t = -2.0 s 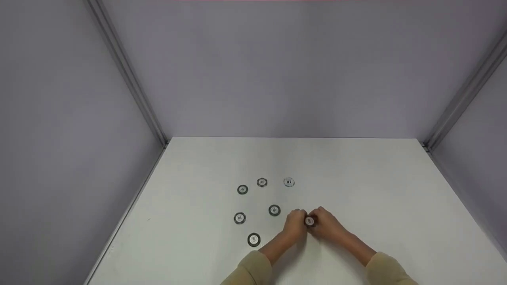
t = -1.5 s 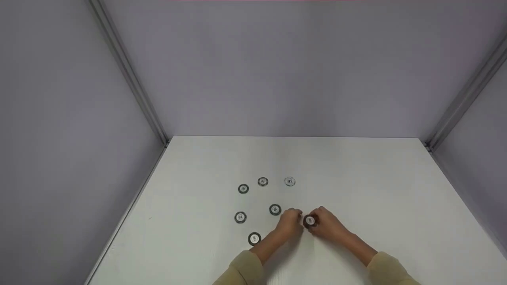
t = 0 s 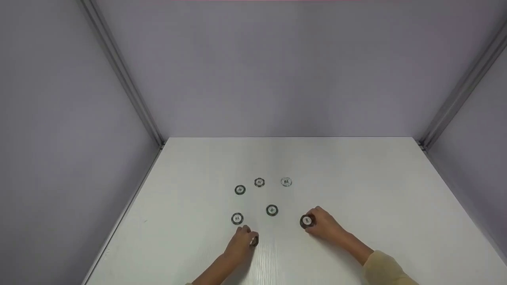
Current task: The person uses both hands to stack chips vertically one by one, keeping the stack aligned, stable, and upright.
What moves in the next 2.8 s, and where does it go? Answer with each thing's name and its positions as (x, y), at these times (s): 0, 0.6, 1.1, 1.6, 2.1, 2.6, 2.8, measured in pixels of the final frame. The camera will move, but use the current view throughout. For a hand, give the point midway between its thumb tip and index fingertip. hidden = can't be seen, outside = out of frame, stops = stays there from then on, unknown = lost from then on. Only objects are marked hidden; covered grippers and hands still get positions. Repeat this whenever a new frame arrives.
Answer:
dark poker chip with white center: (253, 240) (256, 236) (259, 234) (258, 233) (257, 234) (261, 231) (263, 231)
left hand: (255, 242) (258, 237) (259, 234) (258, 234) (257, 234) (262, 232) (264, 231)

